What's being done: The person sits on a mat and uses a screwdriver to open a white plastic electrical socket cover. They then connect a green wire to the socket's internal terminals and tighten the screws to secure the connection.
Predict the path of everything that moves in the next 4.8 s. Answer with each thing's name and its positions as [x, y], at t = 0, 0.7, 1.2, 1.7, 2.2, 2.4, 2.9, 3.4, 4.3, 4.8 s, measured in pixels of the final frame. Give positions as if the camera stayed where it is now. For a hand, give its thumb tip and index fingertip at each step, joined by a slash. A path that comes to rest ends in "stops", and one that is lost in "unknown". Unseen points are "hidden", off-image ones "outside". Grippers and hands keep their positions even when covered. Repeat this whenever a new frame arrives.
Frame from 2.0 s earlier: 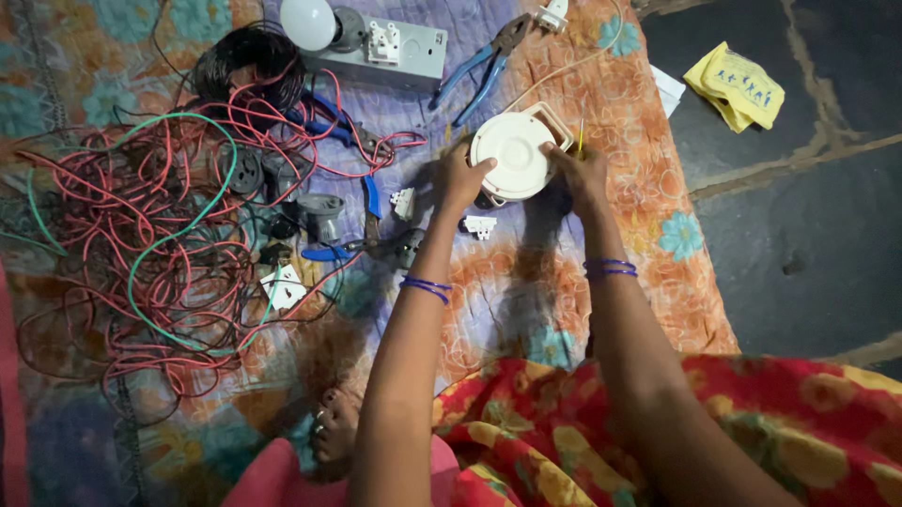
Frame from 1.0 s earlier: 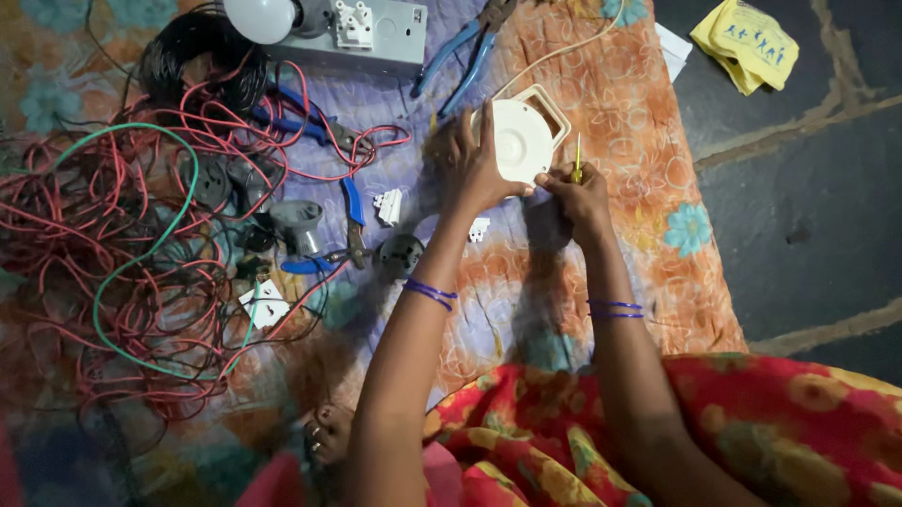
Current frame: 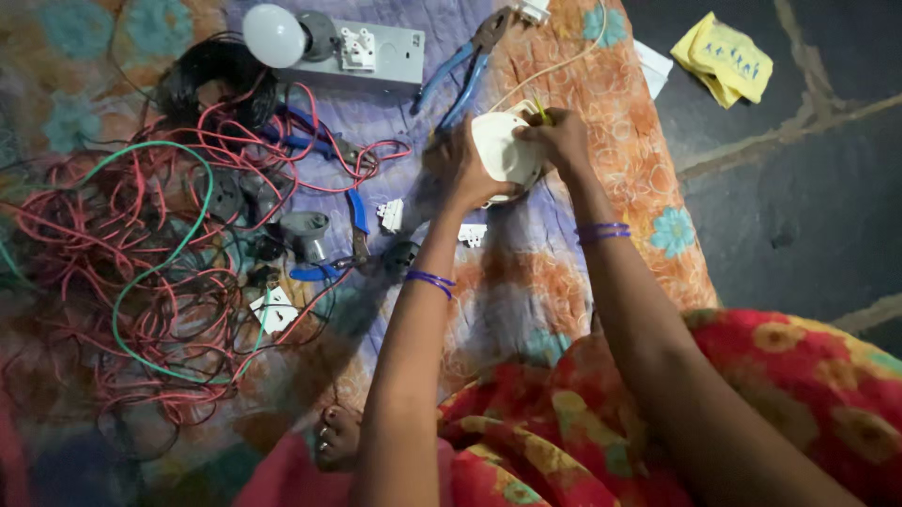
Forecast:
round white extension cord reel: [506, 149] [484, 153] [482, 155] [477, 160] [476, 164] [481, 161] [473, 159] [484, 157] [464, 91] [470, 155]
small yellow screwdriver: [541, 113] [497, 121] [485, 118] hidden hidden hidden [496, 169] [529, 107] [453, 174] [632, 119]
left hand: [519, 189]/[465, 113] [478, 153]/[464, 145] [478, 155]/[462, 147] [475, 155]/[462, 144] [474, 157]/[454, 146] [472, 153]/[451, 142] [474, 156]/[454, 141] [482, 150]/[472, 128] [456, 63]/[438, 53] [460, 146]/[445, 142]
right hand: [520, 132]/[529, 122] [491, 130]/[490, 116] [484, 120]/[480, 117] [466, 106]/[461, 101] [457, 111]/[453, 96] [477, 112]/[468, 109] [503, 178]/[493, 174] [524, 114]/[526, 104] [461, 197]/[460, 182] [597, 125]/[598, 122]

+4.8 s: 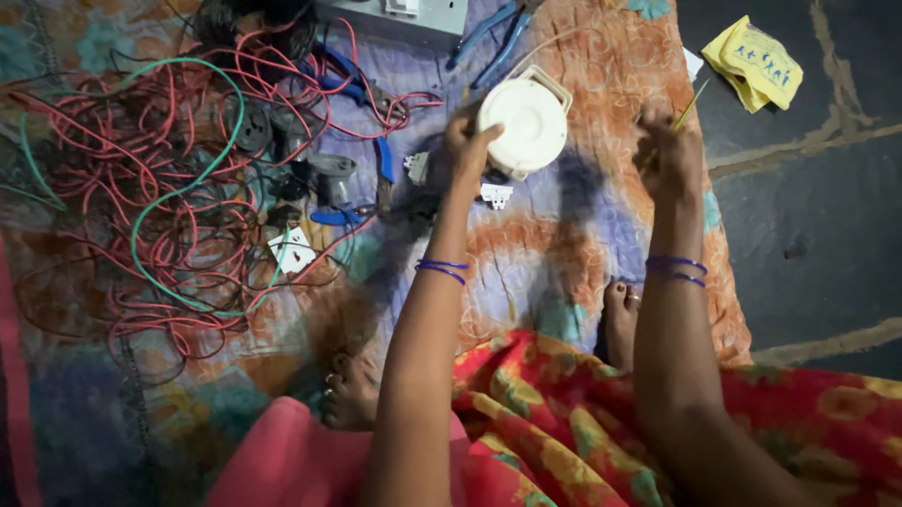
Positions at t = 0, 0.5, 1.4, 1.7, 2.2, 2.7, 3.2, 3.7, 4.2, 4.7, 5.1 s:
round white extension cord reel: [523, 124] [556, 124] stops
small yellow screwdriver: [684, 114] [659, 70] [527, 71] [527, 65] [542, 59] [539, 59] [564, 89] [558, 60] [547, 50] [558, 77] [564, 77]
left hand: [500, 120]/[483, 115] [583, 84]/[576, 48] [468, 15]/[488, 15] [479, 14]/[498, 13] [487, 16]/[509, 16] [489, 10]/[512, 9] outside/[554, 18] outside outside outside [519, 68]/[539, 59]
right hand: [646, 116]/[647, 113] [618, 70]/[616, 58] [532, 101]/[533, 58] [539, 96]/[537, 57] [550, 87]/[553, 47] [549, 91]/[550, 52] [540, 85]/[549, 42] [551, 74]/[555, 34] [549, 77]/[555, 43] [550, 85]/[556, 56] [531, 94]/[538, 80]

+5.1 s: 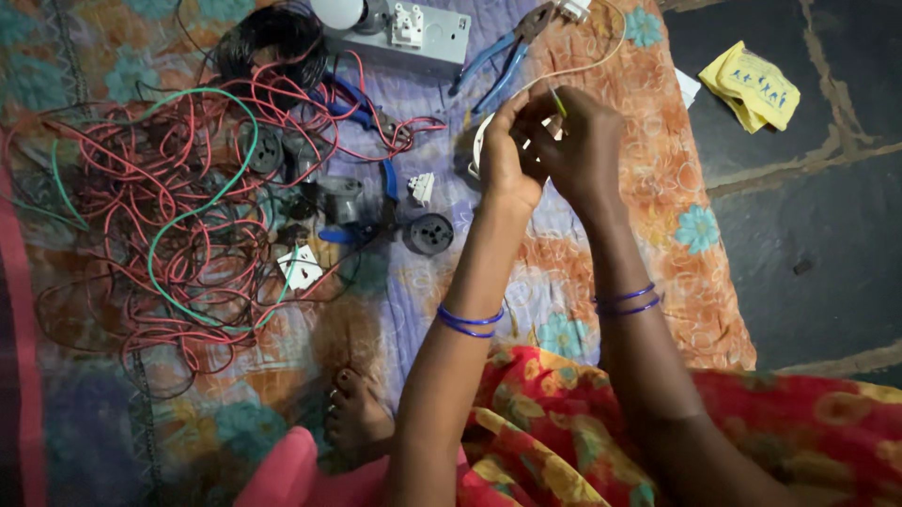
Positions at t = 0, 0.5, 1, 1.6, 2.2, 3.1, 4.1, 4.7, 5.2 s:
round white extension cord reel: [519, 144] [502, 152] [504, 151] [501, 136] stops
small yellow screwdriver: [558, 103] [560, 109] [521, 121] [555, 133] [539, 152] [562, 156] [541, 155] stops
left hand: [517, 95]/[535, 86] [490, 134]/[502, 135] [484, 167]/[479, 179] [501, 167]/[487, 169] [503, 162]/[490, 167] [503, 160]/[490, 164] stops
right hand: [527, 119]/[533, 106] [533, 121]/[537, 115] [520, 137]/[518, 125] [527, 157]/[529, 158] [522, 171]/[525, 166] [567, 161]/[567, 141] [546, 154]/[546, 141] [538, 155]/[536, 143] [539, 153]/[537, 143]

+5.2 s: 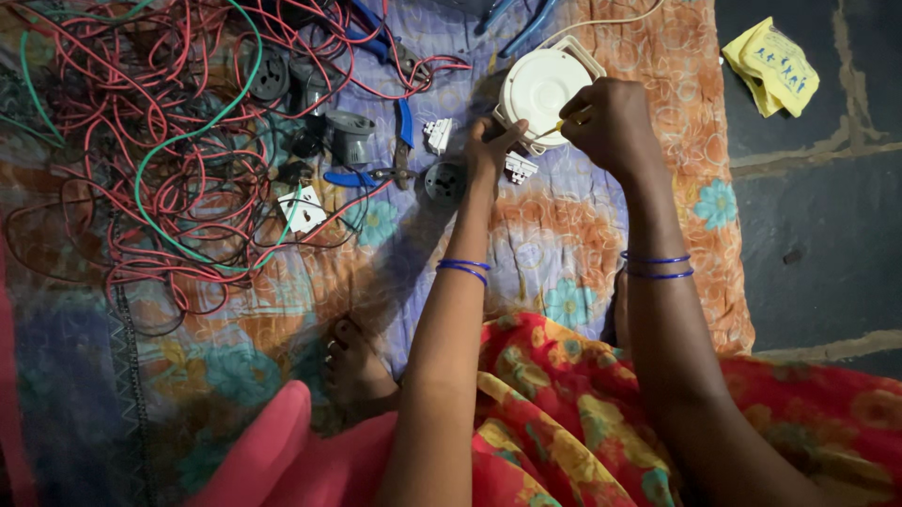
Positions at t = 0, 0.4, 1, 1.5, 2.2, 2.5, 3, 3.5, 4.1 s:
small yellow screwdriver: [562, 124] [562, 123] [556, 127] [550, 115] [536, 124] [536, 124] hidden hidden hidden
left hand: [523, 125]/[510, 126] [523, 124]/[509, 125] [524, 127]/[510, 125] [524, 126]/[511, 130] [541, 135]/[532, 117] [537, 127]/[538, 108] [517, 118]/[513, 132] [525, 109]/[517, 111] [525, 109]/[513, 111]
right hand: [568, 121]/[568, 110] [566, 122]/[567, 110] [558, 93]/[577, 101] [568, 110]/[543, 110] [527, 105]/[551, 93] [539, 109]/[547, 105] [554, 120]/[561, 120] [568, 116]/[564, 107] [557, 129]/[575, 118]

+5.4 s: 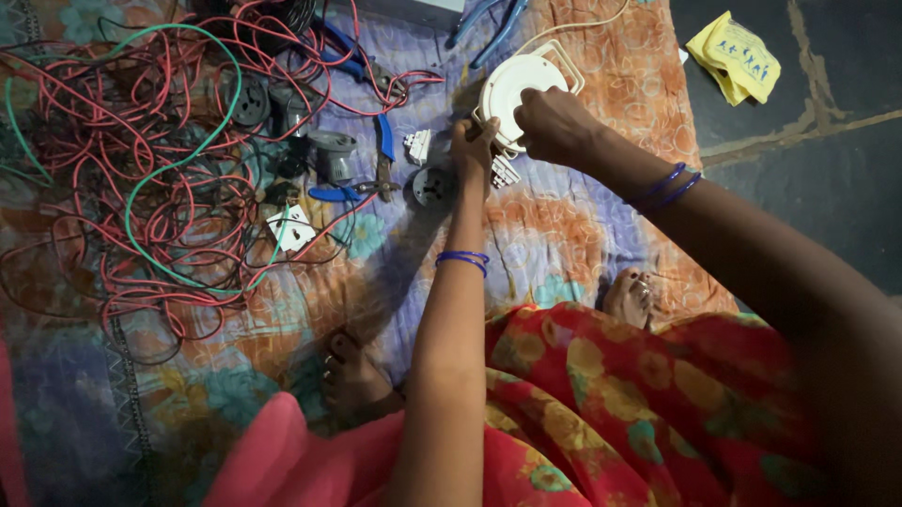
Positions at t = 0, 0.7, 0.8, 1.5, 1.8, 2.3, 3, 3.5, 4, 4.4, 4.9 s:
right hand: [528, 137]/[534, 129] [514, 144]/[512, 135] [517, 140]/[512, 131] [530, 142]/[524, 126] [509, 142]/[506, 131] [497, 137]/[509, 129] [534, 134]/[538, 133] [553, 128]/[542, 118] [545, 132]/[534, 126] [538, 133]/[533, 128] [533, 137]/[534, 131]

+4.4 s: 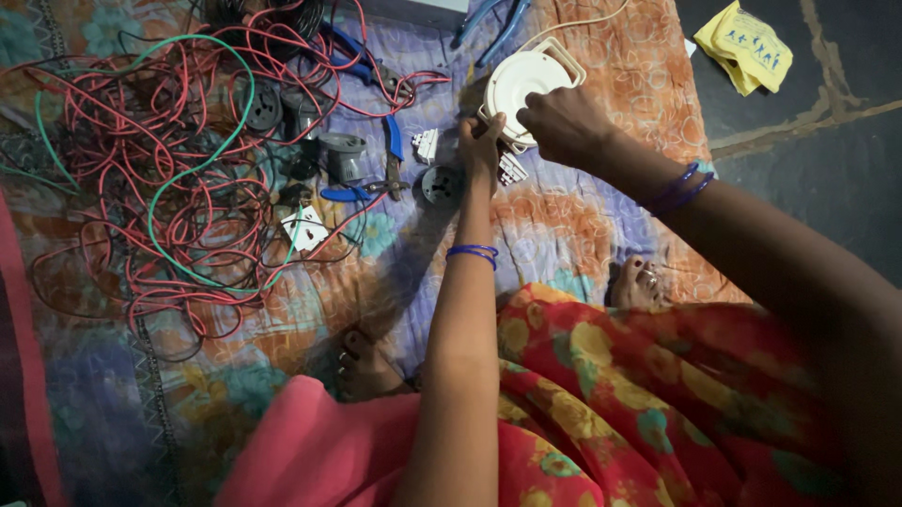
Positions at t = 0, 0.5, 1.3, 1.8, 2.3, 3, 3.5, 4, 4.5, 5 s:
round white extension cord reel: [527, 96] [531, 92] [522, 105] [522, 101] [524, 100] [524, 89] [476, 43] [477, 37] [480, 35] [492, 30]
small yellow screwdriver: hidden hidden [587, 93] [584, 103] [585, 101] [586, 98] [592, 13] outside outside [563, 12]
left hand: [501, 115]/[488, 125] [504, 114]/[492, 122] [519, 120]/[497, 110] [517, 117]/[498, 107] [522, 120]/[493, 107] [523, 99]/[474, 73] [457, 48]/[430, 19] [457, 42]/[423, 8] [463, 41]/[427, 8] [492, 44]/[443, 3]
right hand: [545, 131]/[539, 126] [540, 134]/[541, 129] [590, 100]/[587, 89] [595, 104]/[583, 102] [587, 103]/[585, 104] [588, 108]/[587, 97] [593, 30]/[591, 7] [587, 4]/outside [590, 5]/outside [575, 26]/[579, 19]

